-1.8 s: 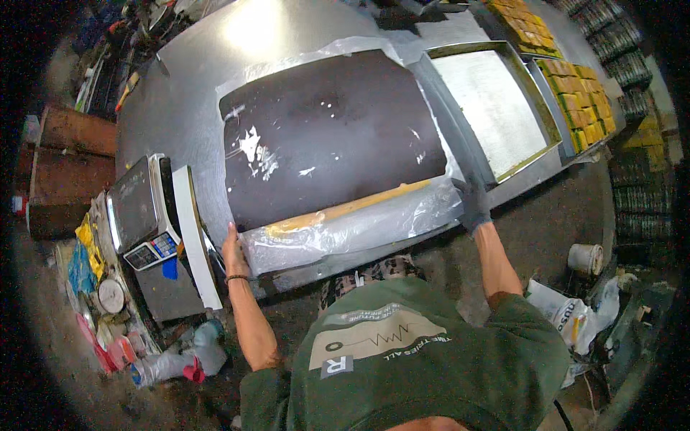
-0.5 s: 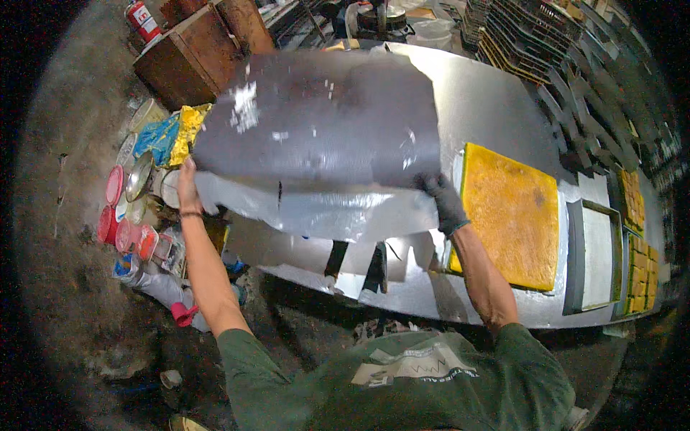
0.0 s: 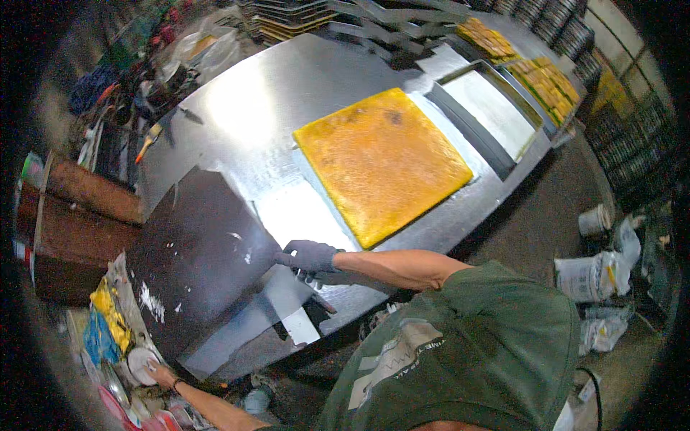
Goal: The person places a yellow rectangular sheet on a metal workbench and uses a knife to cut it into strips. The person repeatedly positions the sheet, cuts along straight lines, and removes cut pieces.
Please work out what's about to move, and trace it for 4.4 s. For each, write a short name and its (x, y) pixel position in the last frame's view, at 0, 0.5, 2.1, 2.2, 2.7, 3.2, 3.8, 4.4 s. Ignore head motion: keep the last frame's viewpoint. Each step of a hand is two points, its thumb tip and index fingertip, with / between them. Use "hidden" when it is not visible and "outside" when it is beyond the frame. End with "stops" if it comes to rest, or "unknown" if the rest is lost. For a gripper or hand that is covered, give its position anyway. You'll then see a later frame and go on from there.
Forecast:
dark brown board with plastic sheet: (199, 259) (263, 228) stops
worn white board: hidden hidden (531, 84) (540, 70) (324, 182) (194, 280) stops
yellow cake slab: (383, 164) (383, 164) (418, 169) (430, 165) (435, 181) stops
left hand: (148, 358)/(147, 361) (308, 258)/(295, 249) (377, 247)/(372, 254) (393, 248)/(388, 253) (380, 257)/(350, 250) (209, 330)/(221, 334) (367, 241)/(361, 227) (405, 338)/(402, 321)
right hand: (283, 257)/(289, 260) (468, 167)/(472, 165) (572, 95)/(573, 92) (593, 103)/(594, 100) (466, 184)/(454, 175) (492, 196)/(488, 187) (499, 213)/(496, 203) (509, 211)/(506, 205)

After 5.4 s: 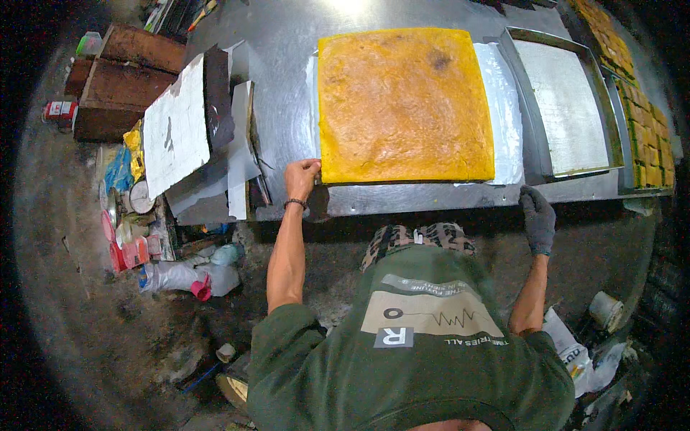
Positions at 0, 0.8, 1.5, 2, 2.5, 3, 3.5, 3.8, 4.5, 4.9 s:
empty metal baking tray: (563, 105) (563, 105) (563, 105) (563, 105) (563, 105) (563, 105) (563, 105) (568, 103) (568, 119) (565, 112)
left hand: (317, 163)/(318, 163) (279, 236)/(288, 234) (247, 229)/(254, 217) (238, 233)/(242, 224) (255, 209)/(260, 211) (252, 207)/(254, 209) (240, 213)/(242, 215) (241, 187)/(239, 189) (254, 226)/(252, 225) (266, 221)/(283, 215)
right hand: (525, 198)/(525, 189) (508, 213)/(513, 205) (546, 146)/(546, 138) (510, 88)/(514, 95) (567, 227)/(572, 229) (535, 153)/(537, 152) (572, 210)/(572, 214) (567, 162)/(566, 168) (558, 182)/(563, 180) (530, 183)/(523, 178)

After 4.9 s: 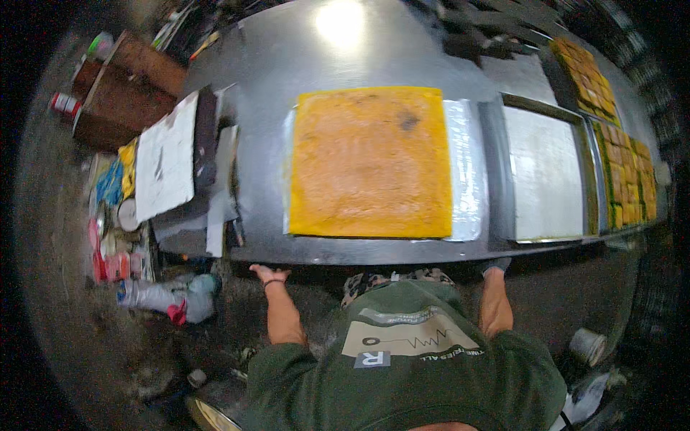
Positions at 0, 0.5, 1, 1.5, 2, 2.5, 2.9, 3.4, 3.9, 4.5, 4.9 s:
long white straightedge: (221, 194) (221, 194) (228, 195) (308, 156) (309, 164) (309, 164) (309, 164) (317, 164) (325, 163) stops
long kitchen knife: (237, 215) (237, 215) (237, 215) (237, 215) (237, 215) (242, 217) (267, 194) (369, 189) (340, 198) (352, 196) (355, 195)
left hand: (246, 266)/(263, 260) (230, 268)/(224, 265) (241, 249)/(219, 240) (323, 216)/(290, 204) (258, 227)/(239, 221) (249, 239)/(241, 235) (268, 246)/(261, 230) (321, 154)/(302, 134) (337, 149)/(305, 122) stops
right hand: (504, 240)/(499, 235) (521, 250)/(511, 243) (496, 226)/(506, 219) (473, 235)/(479, 227) (378, 171)/(378, 149) (363, 132)/(356, 107) (308, 170)/(316, 165) (347, 236)/(354, 238) (317, 238)/(327, 238) (334, 239)/(343, 241) (339, 240)/(347, 242)

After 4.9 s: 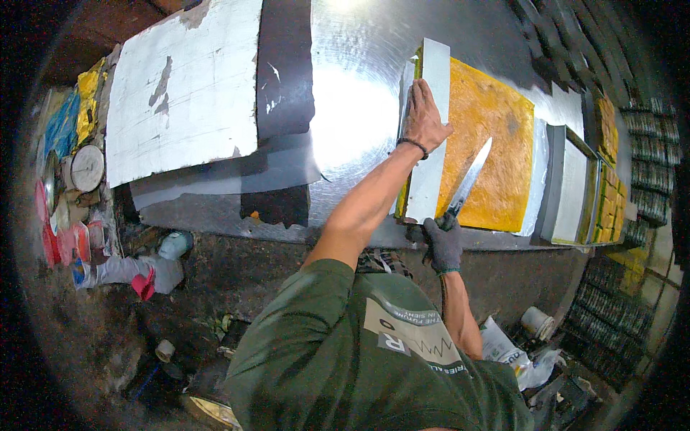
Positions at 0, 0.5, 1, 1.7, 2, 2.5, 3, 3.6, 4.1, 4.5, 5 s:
long white straightedge: (431, 131) (432, 130) (432, 130) (429, 132) (425, 131) (413, 131) (416, 131) (413, 131) (409, 132) stops
long kitchen knife: (468, 183) (467, 185) (468, 190) (470, 192) (492, 168) (471, 80) (475, 73) (478, 80) (475, 83) (478, 90) (481, 117)
left hand: (451, 125)/(419, 81) (452, 125)/(422, 82) (455, 125)/(421, 81) (440, 127)/(418, 80) (434, 131)/(424, 84) (414, 137)/(422, 83) (416, 144)/(425, 85) (409, 143)/(423, 85) (405, 136)/(423, 85) stops
right hand: (428, 222)/(435, 225) (429, 220)/(436, 224) (431, 220)/(437, 222) (439, 223)/(441, 225) (466, 205)/(479, 188) (432, 112)/(445, 98) (441, 97)/(446, 94) (439, 108)/(447, 101) (420, 129)/(441, 110) (422, 130)/(442, 113) (434, 145)/(439, 138)

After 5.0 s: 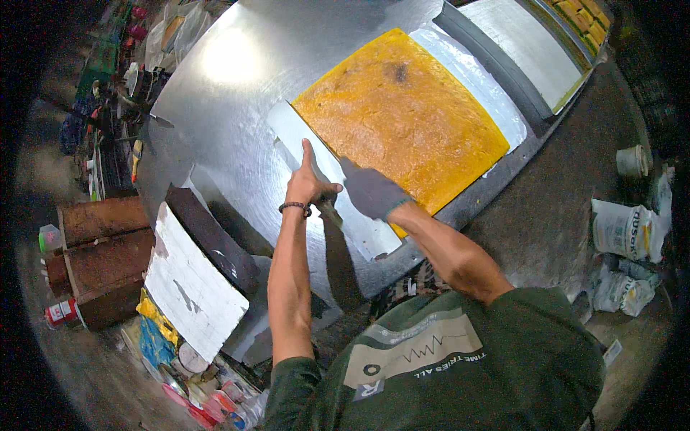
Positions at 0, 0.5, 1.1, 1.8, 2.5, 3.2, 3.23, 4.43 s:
long kitchen knife: (326, 145) (339, 160) (354, 179) (370, 200) (390, 226) (408, 251) (409, 253) (407, 201)
left hand: (334, 190)/(299, 141) (335, 187)/(300, 138) (334, 185)/(297, 138) (326, 181)/(292, 135) (330, 182)/(291, 137) (326, 183)/(289, 139) (326, 183)/(290, 138) (344, 157)/(297, 135)
right hand: (348, 182)/(350, 168) (360, 196)/(361, 180) (374, 215)/(375, 202) (389, 240)/(389, 224) (411, 261)/(405, 239) (428, 288)/(420, 260) (428, 288)/(421, 261) (417, 254)/(424, 250)

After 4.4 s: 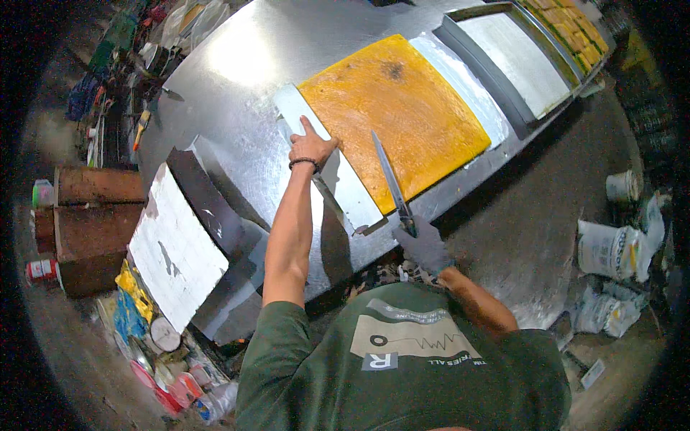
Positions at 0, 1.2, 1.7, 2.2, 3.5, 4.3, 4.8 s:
long white straightedge: (329, 162) (358, 138) (356, 138) (359, 138) (359, 137) (349, 146) (348, 146)
long kitchen knife: (391, 181) (420, 151) (417, 151) (417, 151) (409, 139) (328, 83) (331, 85)
left hand: (338, 141)/(298, 117) (368, 126)/(329, 105) (368, 123)/(329, 106) (373, 125)/(331, 104) (366, 139)/(332, 104) (339, 147)/(325, 110) (344, 151)/(325, 110)
right hand: (397, 232)/(405, 231) (408, 205)/(418, 207) (407, 203)/(415, 205) (410, 203)/(419, 205) (419, 184)/(426, 174) (342, 116)/(346, 100) (342, 117)/(346, 101)

